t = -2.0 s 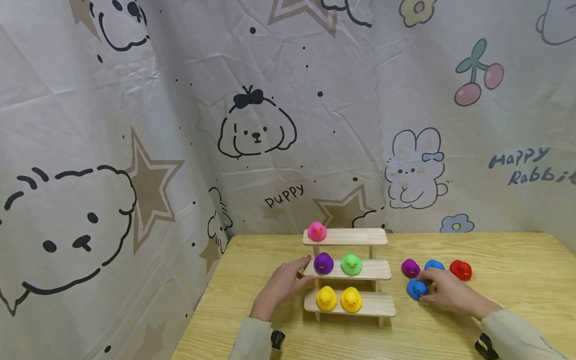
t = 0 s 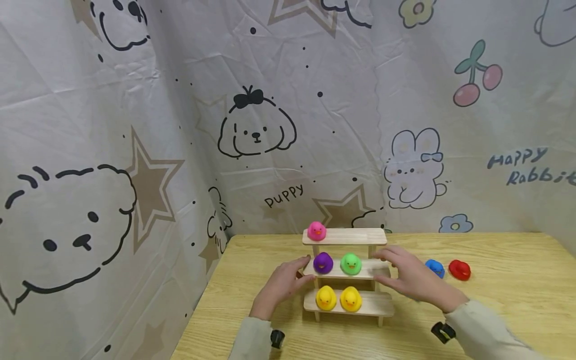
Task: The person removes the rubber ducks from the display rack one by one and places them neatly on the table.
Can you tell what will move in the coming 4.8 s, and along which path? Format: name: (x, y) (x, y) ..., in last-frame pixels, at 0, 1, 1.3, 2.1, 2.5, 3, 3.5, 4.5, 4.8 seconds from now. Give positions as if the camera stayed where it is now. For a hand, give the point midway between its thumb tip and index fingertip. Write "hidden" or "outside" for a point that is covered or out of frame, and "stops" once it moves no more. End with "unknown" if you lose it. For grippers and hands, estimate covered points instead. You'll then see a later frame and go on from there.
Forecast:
green rubber duck: (351, 264) (350, 264) (351, 264) (350, 266) (353, 267) (359, 267) (370, 267) (395, 267) (406, 268)
right hand: (369, 265) (345, 261) (345, 262) (346, 264) (349, 265) (355, 265) (365, 266) (392, 266) (401, 267)

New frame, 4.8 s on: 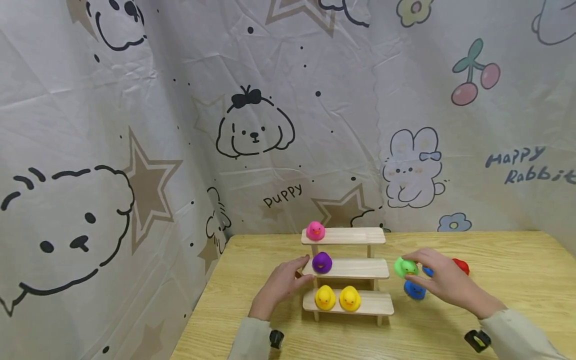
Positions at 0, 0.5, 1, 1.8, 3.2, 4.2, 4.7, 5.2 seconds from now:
green rubber duck: (405, 267) (420, 274) (433, 281) (439, 288) stops
right hand: (399, 266) (414, 273) (427, 280) (432, 288) (430, 289) (430, 286) (413, 285) (389, 290)

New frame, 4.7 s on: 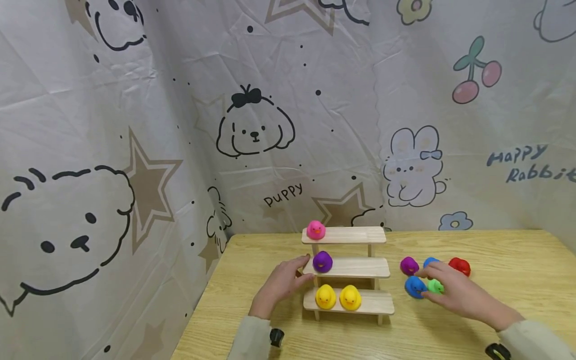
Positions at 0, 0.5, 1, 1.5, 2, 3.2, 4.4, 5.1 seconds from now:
yellow rubber duck: (350, 297) (350, 297) (350, 297) (350, 297) (350, 297) (351, 301) (372, 297) (393, 294)
right hand: (413, 284) (390, 289) (368, 290) (352, 290) (345, 294) (345, 302) (366, 296) (388, 293)

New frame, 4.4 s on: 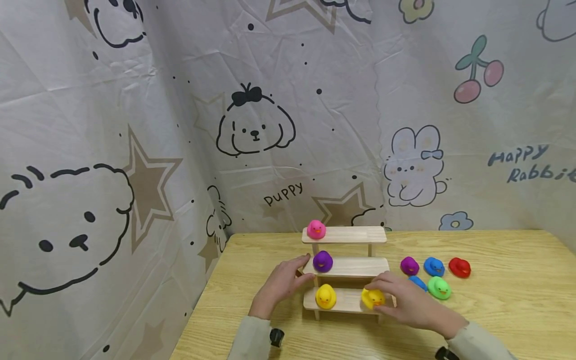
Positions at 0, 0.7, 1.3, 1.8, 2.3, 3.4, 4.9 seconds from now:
yellow rubber duck: (373, 297) (394, 294) (414, 287) (432, 280) (450, 277) (468, 285) (468, 291)
right hand: (366, 296) (389, 293) (408, 287) (425, 280) (441, 276) (461, 285) (461, 290)

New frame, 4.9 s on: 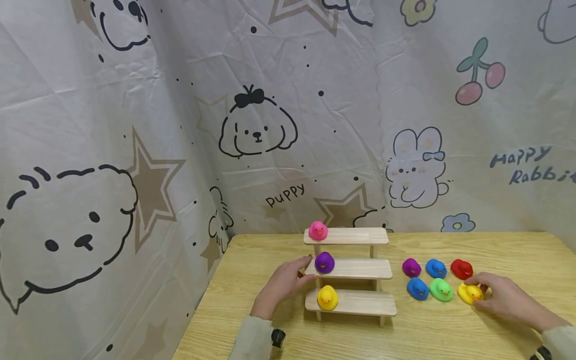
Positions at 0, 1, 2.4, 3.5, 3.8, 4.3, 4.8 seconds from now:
right hand: (463, 292) (455, 286) (380, 297) (335, 299) (328, 297) (322, 296) (322, 295)

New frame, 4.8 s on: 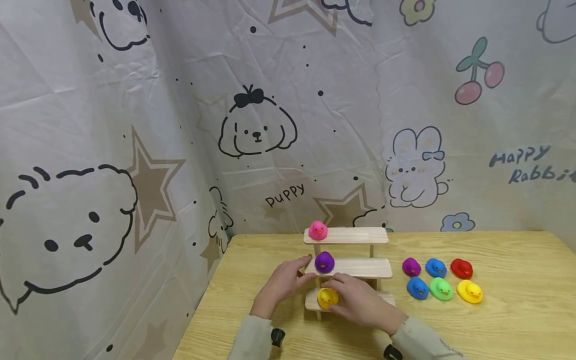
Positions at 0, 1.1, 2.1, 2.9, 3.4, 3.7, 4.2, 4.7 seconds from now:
yellow rubber duck: (328, 298) (346, 303) (403, 294) (427, 306) (428, 309) (427, 310) (426, 309) (423, 313)
right hand: (322, 294) (341, 301) (398, 294) (419, 305) (418, 309) (418, 309) (417, 308) (413, 297)

